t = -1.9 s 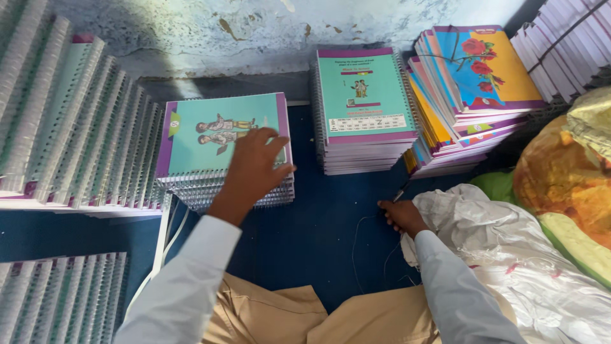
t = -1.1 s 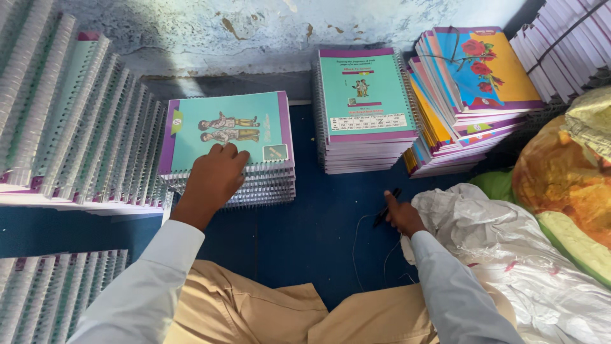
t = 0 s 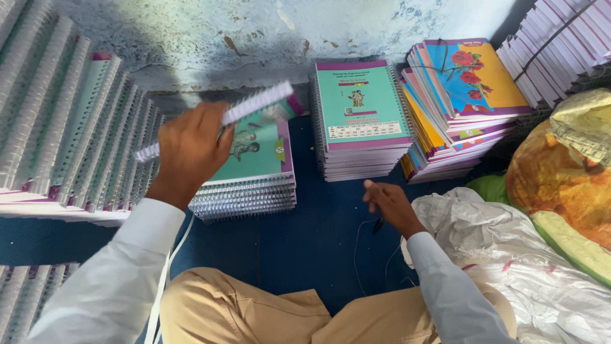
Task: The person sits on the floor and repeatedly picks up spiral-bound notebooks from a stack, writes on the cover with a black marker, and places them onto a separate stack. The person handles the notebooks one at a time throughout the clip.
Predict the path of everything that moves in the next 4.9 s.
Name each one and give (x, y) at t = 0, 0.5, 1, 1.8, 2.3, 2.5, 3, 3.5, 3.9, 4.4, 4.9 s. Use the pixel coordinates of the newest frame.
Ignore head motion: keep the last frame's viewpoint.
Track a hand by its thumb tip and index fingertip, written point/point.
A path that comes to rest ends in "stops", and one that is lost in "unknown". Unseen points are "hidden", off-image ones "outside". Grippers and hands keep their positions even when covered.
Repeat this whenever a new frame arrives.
black marker: (379, 225) (379, 225) (379, 225) (379, 225) (379, 225) (379, 225) (379, 225) (379, 225) (386, 213) (416, 166) (403, 76)
teal spiral notebook: (221, 129) (313, 96) (356, 62) (359, 101) stops
left hand: (231, 127)/(224, 109) (300, 81)/(286, 62) (316, 35)/(310, 44) (324, 92)/(321, 98) (329, 98)/(325, 96) (328, 96)/(325, 97) (317, 92)/(295, 99) (345, 124)/(321, 110) (347, 127)/(337, 103) (347, 128)/(340, 106) (351, 130)/(340, 108)
right hand: (368, 183)/(368, 203) (335, 148)/(338, 132) (389, 105)/(385, 91) (390, 120)/(400, 120) (393, 123)/(408, 120) (395, 122)/(406, 111) (427, 124)/(423, 136) (383, 194)/(395, 212) (382, 206)/(386, 214) (419, 163)/(415, 167) (396, 74)/(384, 68)

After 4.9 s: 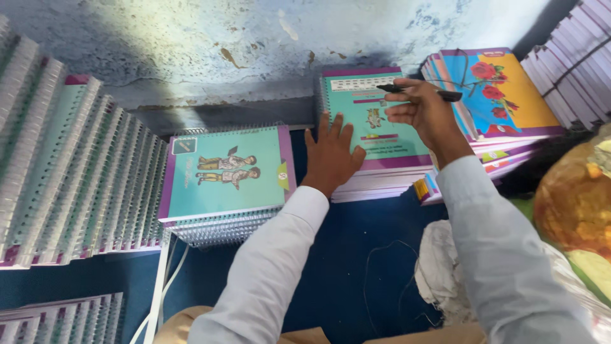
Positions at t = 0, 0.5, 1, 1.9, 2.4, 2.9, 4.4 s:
black marker: (420, 93) (393, 69) (386, 74) (415, 80) (440, 176) (410, 216) (398, 233)
left hand: (360, 150)/(348, 126) (361, 151)/(349, 126) (361, 151)/(349, 125) (362, 151)/(349, 125) (360, 148)/(347, 122) (281, 191)/(275, 166) (242, 210)/(238, 181)
right hand: (412, 91)/(397, 83) (375, 73)/(375, 75) (367, 79)/(367, 81) (401, 77)/(392, 90) (430, 170)/(418, 187) (397, 208)/(398, 227) (288, 165)/(303, 169)

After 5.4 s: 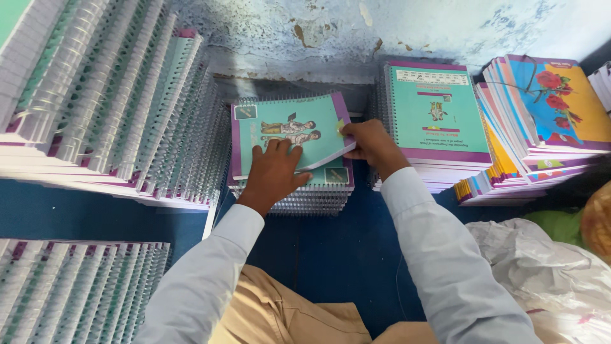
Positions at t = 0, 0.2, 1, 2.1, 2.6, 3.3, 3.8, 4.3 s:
teal spiral notebook: (289, 134) (290, 130) (314, 84) (456, 80) (435, 103) (434, 106) (437, 105) (442, 105)
left hand: (308, 178)/(297, 151) (305, 171)/(296, 143) (308, 86)/(305, 66) (420, 73)/(408, 72) (408, 102)/(391, 98) (407, 104)/(387, 104) (412, 103)/(387, 97) (412, 116)/(413, 107)
right hand: (342, 128)/(343, 134) (343, 118)/(341, 124) (372, 110)/(356, 107) (500, 101)/(492, 87) (472, 118)/(480, 107) (470, 117)/(480, 107) (471, 119)/(482, 111) (515, 145)/(506, 149)

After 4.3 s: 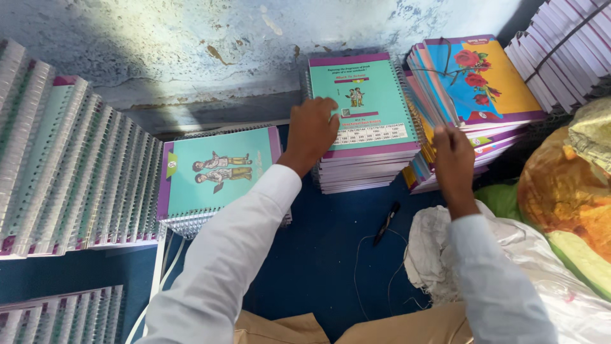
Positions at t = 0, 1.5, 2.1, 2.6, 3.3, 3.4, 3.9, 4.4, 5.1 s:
black marker: (386, 223) (429, 186) (424, 119) (418, 120) (431, 122) (440, 130) (410, 198) (390, 221) (386, 227)
left hand: (336, 118)/(335, 109) (354, 158)/(339, 134) (354, 159)/(340, 135) (354, 160)/(340, 135) (355, 159)/(340, 134) (355, 158)/(339, 131) (306, 175)/(299, 151) (235, 218)/(240, 192) (237, 196)/(238, 192)
right hand: (440, 130)/(436, 134) (415, 181)/(414, 186) (397, 125)/(395, 123) (394, 127)/(393, 127) (407, 121)/(405, 122) (417, 127)/(414, 134) (393, 194)/(393, 210) (372, 224)/(381, 238) (378, 222)/(390, 239)

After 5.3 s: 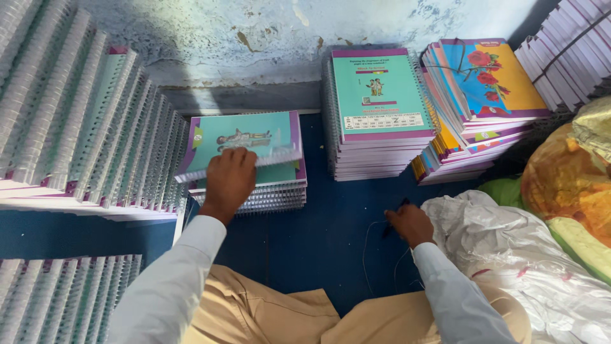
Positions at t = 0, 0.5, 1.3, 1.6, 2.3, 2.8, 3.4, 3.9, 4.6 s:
black marker: (393, 219) (403, 210) (403, 210) (403, 210) (403, 210) (403, 210) (403, 210) (397, 217) (419, 189)
teal spiral notebook: (242, 143) (252, 109) (361, 55) (378, 68) (376, 91) stops
left hand: (250, 166)/(250, 160) (252, 105)/(245, 87) (326, 22)/(317, 24) (341, 44)/(336, 48) (340, 76)/(335, 80) (337, 77)/(328, 83) (346, 89)/(324, 76) (346, 88)/(316, 67) (367, 104)/(359, 100)
right hand: (386, 210)/(398, 221) (345, 180)/(345, 178) (387, 113)/(389, 95) (412, 102)/(410, 90) (409, 114)/(424, 110) (418, 115)/(428, 111) (458, 143)/(448, 154) (389, 211)/(402, 228) (415, 193)/(411, 200)

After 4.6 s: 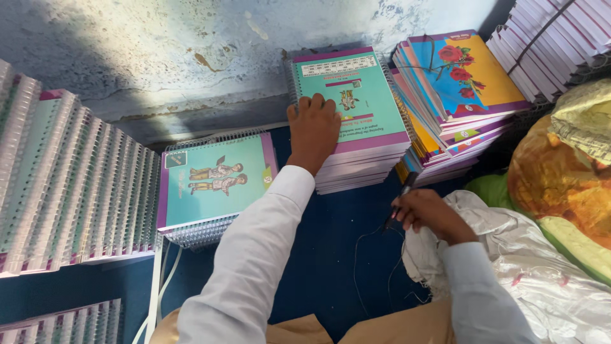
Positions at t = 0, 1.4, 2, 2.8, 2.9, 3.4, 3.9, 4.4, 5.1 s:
black marker: (399, 202) (354, 52) (354, 54) (408, 76) (417, 111) (388, 201) (382, 220) (378, 224) (377, 228)
left hand: (338, 115)/(330, 111) (342, 117)/(337, 111) (343, 118)/(337, 110) (340, 116)/(335, 112) (340, 116)/(333, 111) (341, 126)/(329, 103) (263, 199)/(248, 164) (237, 225)/(230, 190) (248, 208)/(243, 186)
right hand: (400, 200)/(397, 208) (341, 60)/(339, 64) (341, 62)/(340, 64) (401, 72)/(388, 84) (410, 104)/(396, 120) (377, 198)/(379, 216) (366, 221)/(375, 237) (365, 222)/(375, 239) (293, 188)/(296, 189)

